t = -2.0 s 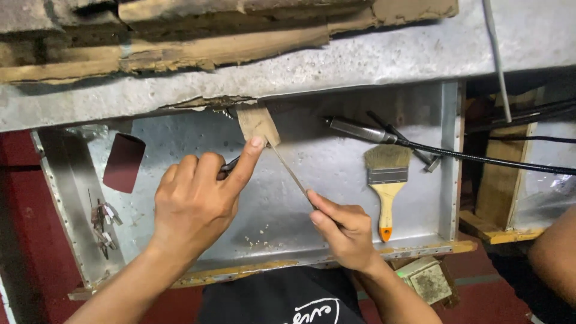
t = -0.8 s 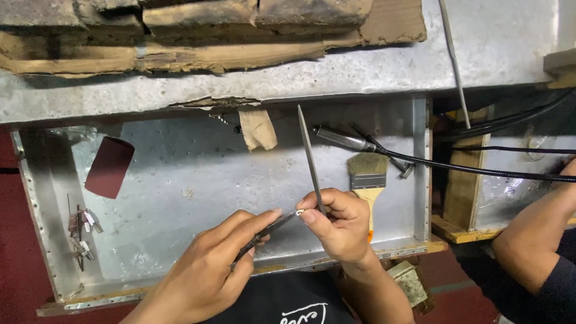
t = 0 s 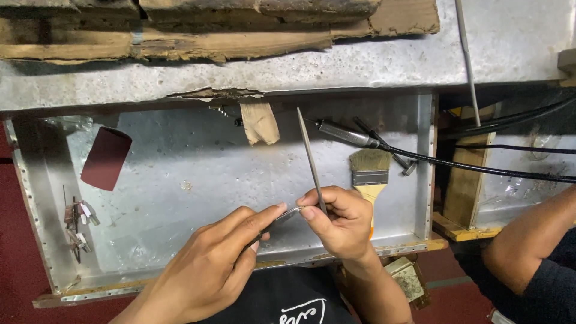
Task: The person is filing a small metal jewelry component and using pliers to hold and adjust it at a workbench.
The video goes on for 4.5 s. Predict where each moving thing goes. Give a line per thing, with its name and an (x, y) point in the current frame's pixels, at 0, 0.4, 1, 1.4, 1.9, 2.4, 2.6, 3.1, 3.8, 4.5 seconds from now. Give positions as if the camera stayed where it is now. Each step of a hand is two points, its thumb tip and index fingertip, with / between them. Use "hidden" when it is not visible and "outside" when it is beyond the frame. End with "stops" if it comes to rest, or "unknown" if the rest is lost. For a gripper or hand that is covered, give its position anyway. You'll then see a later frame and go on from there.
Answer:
long metal hand file: (311, 162) (303, 180) (311, 179) (320, 179) (328, 195) (304, 166) (297, 163) (284, 169) (284, 159) (283, 151)
red-handled pliers: (261, 233) (261, 242) (261, 250) (251, 248) (274, 243) (258, 184) (252, 161) hidden hidden hidden
tiny metal jewelry piece: (300, 209) (297, 220) (307, 220) (310, 221) (309, 227) (278, 167) (266, 143) stops
left hand: (252, 244)/(284, 204) (274, 254)/(276, 246) (270, 258)/(284, 225) (254, 268)/(281, 231) (269, 256)/(296, 222) (259, 227)/(273, 187) (243, 183)/(256, 140) (237, 182)/(252, 141) stops
right hand: (304, 208)/(303, 202) (300, 219)/(300, 215) (310, 220)/(311, 215) (312, 220)/(312, 214) (311, 224)/(311, 221) (310, 209)/(305, 186) (307, 207)/(311, 178) (295, 213)/(297, 186) (294, 196)/(295, 171) (299, 191)/(298, 167)

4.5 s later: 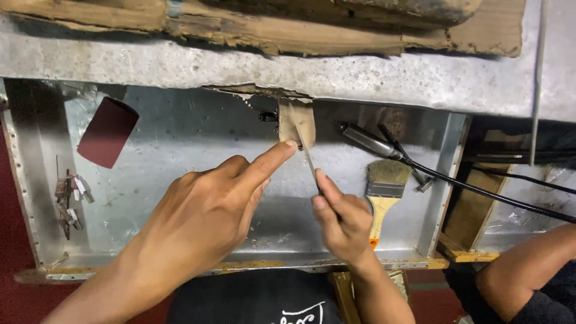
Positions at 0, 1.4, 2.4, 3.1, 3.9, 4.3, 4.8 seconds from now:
long metal hand file: (307, 155) (303, 170) (325, 183) (336, 194) (347, 135) (351, 144) (339, 149)
red-handled pliers: hidden hidden (268, 236) (274, 246) (287, 233) (287, 231) (274, 234)
tiny metal jewelry piece: (300, 147) (298, 147) (320, 217) (321, 226) (316, 194) (317, 197) (315, 202)
left hand: (257, 189)/(287, 144) (263, 191)/(286, 145) (256, 253)/(307, 211) (271, 258)/(314, 222) (282, 263)/(317, 210) (276, 265)/(313, 206) (262, 257)/(307, 201)
right hand: (318, 200)/(321, 175) (298, 219)/(313, 191) (323, 226)/(327, 193) (322, 230)/(325, 221) (321, 195)/(322, 193) (321, 198)/(324, 192) (318, 203)/(320, 195)

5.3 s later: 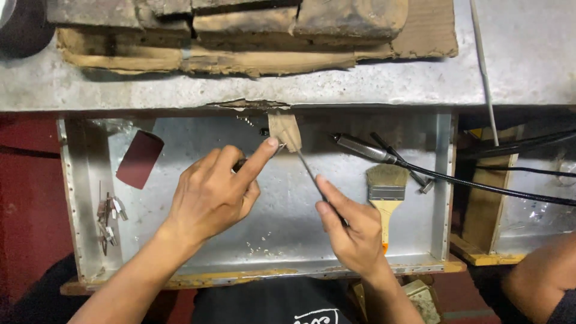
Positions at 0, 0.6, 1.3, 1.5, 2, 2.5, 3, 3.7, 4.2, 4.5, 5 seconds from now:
long metal hand file: (306, 165) (317, 170) (302, 167) (307, 176) (324, 172) (331, 163) (343, 153) (304, 169) (319, 181) (308, 175) (296, 156)
red-handled pliers: (240, 165) (247, 164) (250, 160) (240, 156) (279, 245) (278, 246) (279, 246) (243, 164) (246, 163) stops
tiny metal jewelry piece: (282, 146) (290, 148) (289, 144) (283, 142) (319, 222) (315, 220) (315, 215) (285, 148) (288, 148) stops
left hand: (243, 173)/(270, 142) (245, 159)/(282, 142) (229, 159)/(282, 137) (234, 158)/(276, 130) (275, 249)/(308, 213) (280, 253)/(310, 211) (285, 257)/(310, 212) (244, 165)/(275, 145) (235, 163)/(279, 145) (242, 160)/(281, 143) (235, 161)/(282, 142)
right hand: (321, 207)/(323, 180) (338, 220)/(341, 195) (318, 214)/(323, 190) (326, 215)/(328, 191) (323, 223)/(320, 220) (322, 220)/(317, 220) (338, 209)/(318, 210) (323, 213)/(322, 186) (332, 213)/(337, 196) (327, 214)/(327, 195) (317, 197)/(312, 181)

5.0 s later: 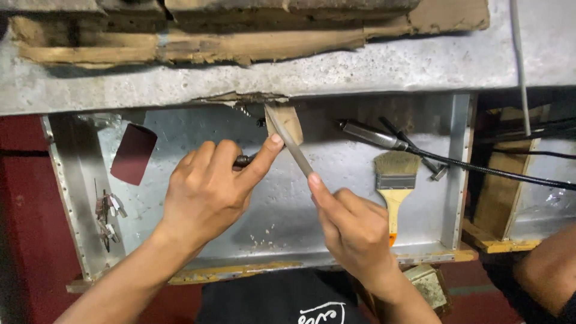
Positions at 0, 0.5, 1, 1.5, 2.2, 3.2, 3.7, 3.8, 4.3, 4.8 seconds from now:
long metal hand file: (295, 151) (310, 172) (293, 148) (311, 169) (306, 164) (301, 161) (315, 169) (304, 166) (300, 160) (300, 162)
left hand: (227, 159)/(278, 138) (225, 160)/(278, 139) (224, 161)/(278, 138) (224, 161)/(280, 139) (226, 161)/(278, 139) (227, 156)/(278, 139) (234, 152)/(276, 139) (230, 151)/(276, 139) (241, 145)/(274, 140) (245, 145)/(276, 139)
right hand: (319, 195)/(313, 179) (332, 218)/(332, 197) (325, 190)/(312, 178) (333, 212)/(330, 197) (325, 205)/(324, 191) (324, 203)/(321, 187) (336, 209)/(336, 188) (328, 206)/(324, 188) (326, 200)/(324, 182) (323, 203)/(320, 186)

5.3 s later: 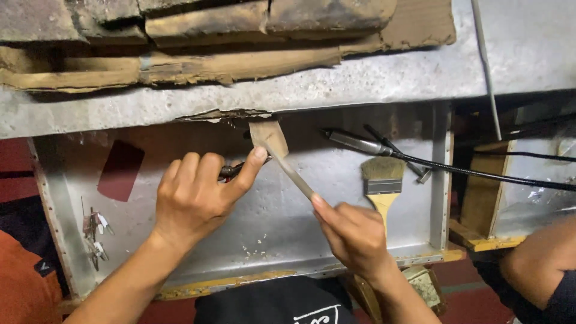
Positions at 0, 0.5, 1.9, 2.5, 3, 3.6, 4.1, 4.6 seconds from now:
long metal hand file: (295, 177) (275, 164) (291, 177) (296, 161) (296, 183) (293, 181) (294, 175) (299, 170)
red-handled pliers: (229, 172) (229, 172) (230, 174) (239, 198) (234, 185) (238, 186) stops
left hand: (235, 157)/(261, 150) (225, 162)/(260, 150) (219, 163)/(262, 151) (244, 209)/(255, 168) (239, 194)/(257, 151) (244, 197)/(255, 153) (246, 196)/(256, 151) (243, 195)/(259, 151)
right hand: (318, 210)/(316, 198) (303, 205)/(297, 188) (315, 217)/(312, 200) (312, 204)/(306, 184) (316, 226)/(314, 201) (309, 227)/(308, 203) (306, 221)/(307, 197) (321, 208)/(320, 186)

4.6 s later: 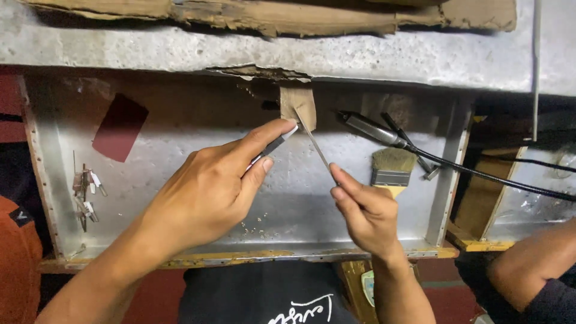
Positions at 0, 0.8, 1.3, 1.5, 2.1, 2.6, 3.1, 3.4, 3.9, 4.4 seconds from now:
long metal hand file: (318, 149) (325, 170) (334, 165) (333, 142) (361, 148) (315, 152) (313, 150) (311, 149) (319, 163) (306, 138)
red-handled pliers: (265, 153) (279, 228) (281, 228) (248, 162) (277, 209) (256, 145) stops
tiny metal jewelry piece: (298, 126) (322, 207) (325, 211) (299, 145) (330, 204) (304, 130) stops
left hand: (268, 166)/(290, 122) (271, 240)/(318, 204) (280, 238)/(322, 207) (249, 172)/(287, 143) (265, 228)/(324, 199) (255, 140)/(297, 123) (246, 137)/(304, 122) (248, 137)/(303, 121) (239, 138)/(302, 120) (244, 133)/(302, 120)
right hand: (335, 192)/(338, 169) (319, 212)/(327, 198) (328, 211)/(326, 202) (337, 195)/(356, 169) (337, 204)/(335, 200) (332, 206)/(335, 177) (327, 201)/(330, 172) (324, 203)/(330, 173) (337, 211)/(336, 180) (324, 192)/(324, 162)

